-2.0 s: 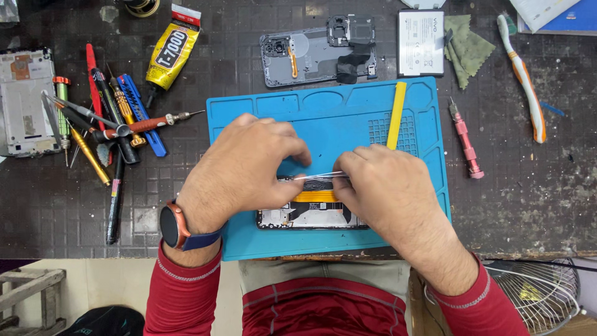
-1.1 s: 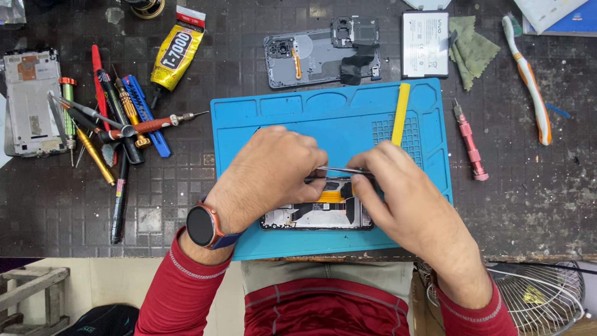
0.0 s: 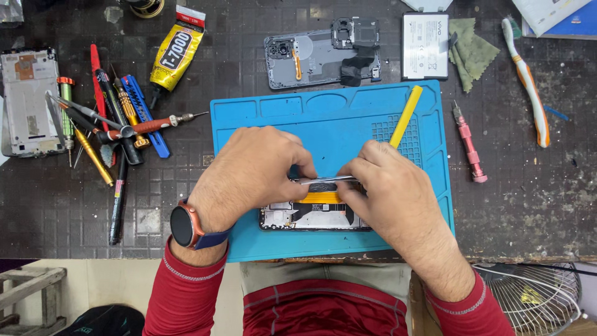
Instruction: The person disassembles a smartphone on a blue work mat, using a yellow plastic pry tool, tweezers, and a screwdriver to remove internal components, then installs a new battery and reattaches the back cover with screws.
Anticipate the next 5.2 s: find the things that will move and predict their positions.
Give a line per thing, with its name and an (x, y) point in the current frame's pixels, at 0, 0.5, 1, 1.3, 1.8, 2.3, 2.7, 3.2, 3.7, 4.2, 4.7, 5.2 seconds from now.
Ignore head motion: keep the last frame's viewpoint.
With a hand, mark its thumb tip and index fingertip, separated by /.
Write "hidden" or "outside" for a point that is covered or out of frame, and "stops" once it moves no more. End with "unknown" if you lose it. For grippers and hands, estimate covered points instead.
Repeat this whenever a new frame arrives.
opened smartphone body with orange flex cable: (318, 205) (315, 208) (316, 207) (316, 206) (317, 204) (316, 206) (319, 204) (317, 194) (229, 156) outside (146, 240) (177, 234)
metal tweezers: (338, 178) (330, 178) (330, 179) (345, 172) (488, 203) (490, 206) (499, 214) (498, 223) (497, 222) (491, 215) (328, 158) (264, 141)
left hand: (300, 189)/(305, 178) (302, 189)/(301, 175) (298, 187)/(305, 174) (297, 180)/(301, 175) (297, 178)/(301, 177) (298, 179)/(301, 177) (299, 181)/(301, 181) (296, 168)/(293, 170) (193, 153)/(189, 132) (21, 259)/outside (116, 240)/(94, 225) (138, 232)/(120, 219)
right hand: (341, 185)/(349, 179) (328, 185)/(335, 179) (330, 183)/(337, 179) (343, 190)/(345, 171) (470, 215)/(463, 190) (471, 205)/(477, 195) (485, 209)/(485, 209) (482, 215)/(486, 213) (481, 215)/(486, 212) (472, 208)/(479, 205) (325, 164)/(328, 150) (263, 149)/(261, 139)

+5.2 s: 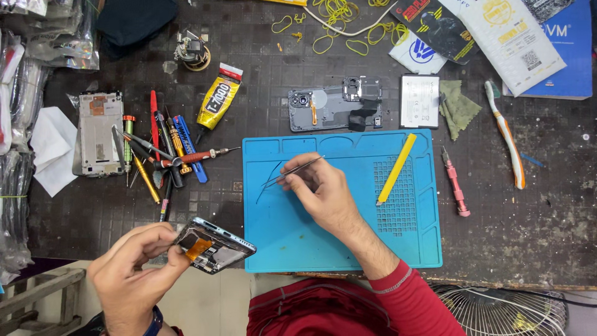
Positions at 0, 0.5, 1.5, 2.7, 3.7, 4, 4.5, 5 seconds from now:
opened smartphone body with orange flex cable: (213, 247) (210, 251) (337, 224) (331, 226) stops
metal tweezers: (292, 171) (293, 174) (456, 238) (360, 225) (367, 226) (367, 227) (367, 228) (426, 228)
left hand: (180, 244)/(168, 232) (178, 248)/(167, 234) (319, 208)/(323, 202) (314, 208)/(322, 203) (303, 226)/(298, 219) (305, 225)/(302, 221) (300, 219)/(294, 219) (299, 216)/(293, 215)
right hand: (291, 178)/(289, 169) (291, 180)/(289, 174) (444, 232)/(455, 231) (346, 221)/(351, 215) (354, 223)/(359, 217) (353, 223)/(358, 217) (354, 223)/(359, 217) (407, 221)/(421, 218)

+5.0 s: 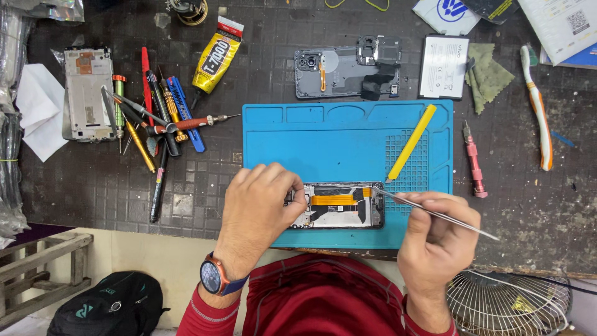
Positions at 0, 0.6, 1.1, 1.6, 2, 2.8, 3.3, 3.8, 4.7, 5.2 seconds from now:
opened smartphone body with orange flex cable: (333, 205) (357, 209) (356, 208) (346, 206) (330, 203) (324, 206) (322, 207) (323, 208) (330, 201) (328, 200)
metal tweezers: (437, 215) (499, 221) (470, 219) (424, 209) (411, 212) (345, 203) (345, 202) (348, 201) (382, 193) (398, 196)
left hand: (300, 193)/(294, 192) (367, 185)/(365, 181) (370, 191)/(365, 186) (340, 192)/(346, 181) (307, 185)/(305, 182) (304, 185)/(304, 182) (305, 188)/(306, 184) (310, 188)/(306, 187) (313, 179)/(310, 179) (314, 179)/(311, 177)
right hand: (417, 206)/(432, 203) (481, 209)/(497, 215) (452, 209)/(468, 212) (405, 203)/(422, 199) (391, 204)/(405, 199) (334, 200)/(337, 190) (333, 196)/(338, 190) (334, 197)/(341, 189) (369, 189)/(378, 183) (383, 189)/(393, 185)

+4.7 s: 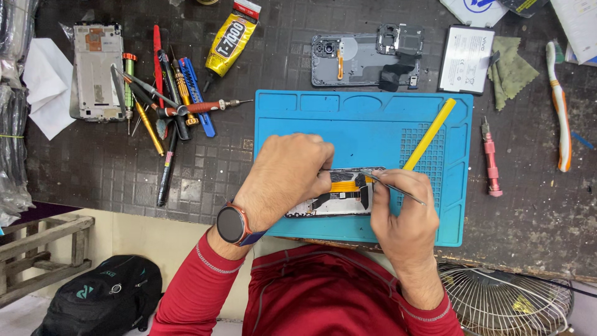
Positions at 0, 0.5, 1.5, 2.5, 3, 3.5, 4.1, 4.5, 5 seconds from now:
metal tweezers: (392, 187) (408, 190) (336, 169) (356, 161) (358, 159) (361, 161) (361, 163) (359, 169) (361, 170)
left hand: (321, 170)/(318, 169) (323, 169)/(319, 167) (322, 177)/(323, 166) (322, 169)/(328, 160) (342, 172)/(333, 159) (350, 173)/(344, 160) (349, 173)/(344, 161) (324, 172)/(318, 169) (321, 166)/(315, 165)
right hand: (379, 182)/(389, 176) (394, 183)/(405, 178) (351, 170)/(361, 169) (360, 169)/(374, 163) (359, 169)/(375, 162) (362, 171)/(375, 162) (370, 169)/(381, 168) (370, 173)/(381, 174) (374, 171)/(383, 170)

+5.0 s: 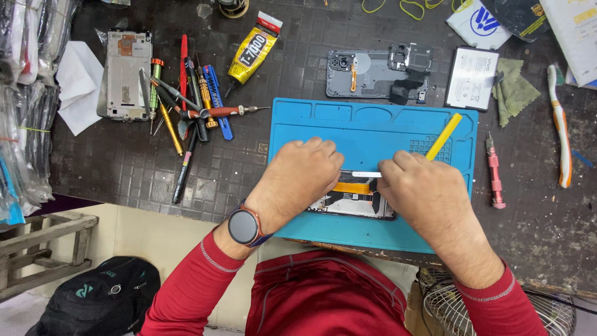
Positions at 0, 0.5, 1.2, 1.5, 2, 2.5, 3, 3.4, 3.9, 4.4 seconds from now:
metal tweezers: (373, 175) (511, 154) (542, 178) stops
silver Vivo battery: (472, 79) (472, 79) (472, 81) (484, 71) (445, 135) (370, 197) (362, 195) stops
left hand: (332, 171)/(327, 170) (333, 172)/(327, 171) (335, 175)/(331, 170) (336, 174)/(331, 170) (332, 175)/(329, 168) (326, 169)/(328, 162) (322, 169)/(327, 162) (322, 169)/(328, 164) (324, 169)/(329, 164) (341, 196)/(338, 166)
right hand: (383, 177)/(392, 177) (514, 170)/(519, 163) (452, 103)/(495, 99) (455, 96)/(512, 75) (456, 153)/(484, 116) (381, 196)/(383, 175) (366, 195)/(368, 174) (361, 196)/(365, 174) (360, 195)/(369, 174) (365, 214)/(394, 193)

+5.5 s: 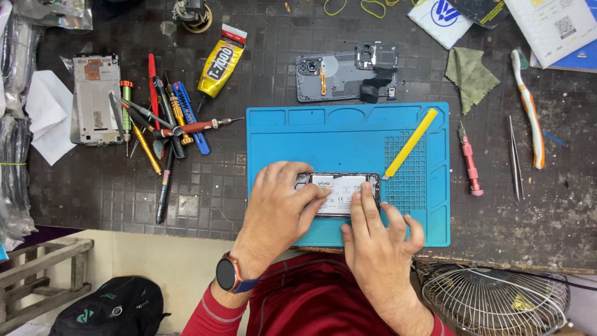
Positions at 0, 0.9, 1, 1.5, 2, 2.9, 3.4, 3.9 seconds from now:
opened smartphone body with orange flex cable: (334, 195) (326, 202) (326, 202) (336, 190) (349, 204) (336, 202) (333, 208) (346, 200)
silver Vivo battery: (338, 194) (338, 206) (336, 206) (345, 205) (347, 217) (330, 215) (324, 214) (336, 204)
yellow plastic pry tool: (410, 144) (410, 144) (410, 144) (410, 144) (410, 144) (410, 144) (413, 155) (424, 162)
left hand: (322, 202)/(323, 192) (302, 222)/(278, 194) (304, 222)/(272, 193) (327, 213)/(327, 189) (342, 211)/(351, 196) (339, 211)/(333, 190) (336, 227)/(336, 184) (347, 208)/(357, 167)
right hand: (347, 225)/(358, 197) (343, 228)/(355, 186) (339, 228)/(355, 190) (342, 226)/(355, 201) (356, 220)/(352, 203) (344, 226)/(346, 207) (397, 188)/(398, 167) (401, 190)/(406, 171)

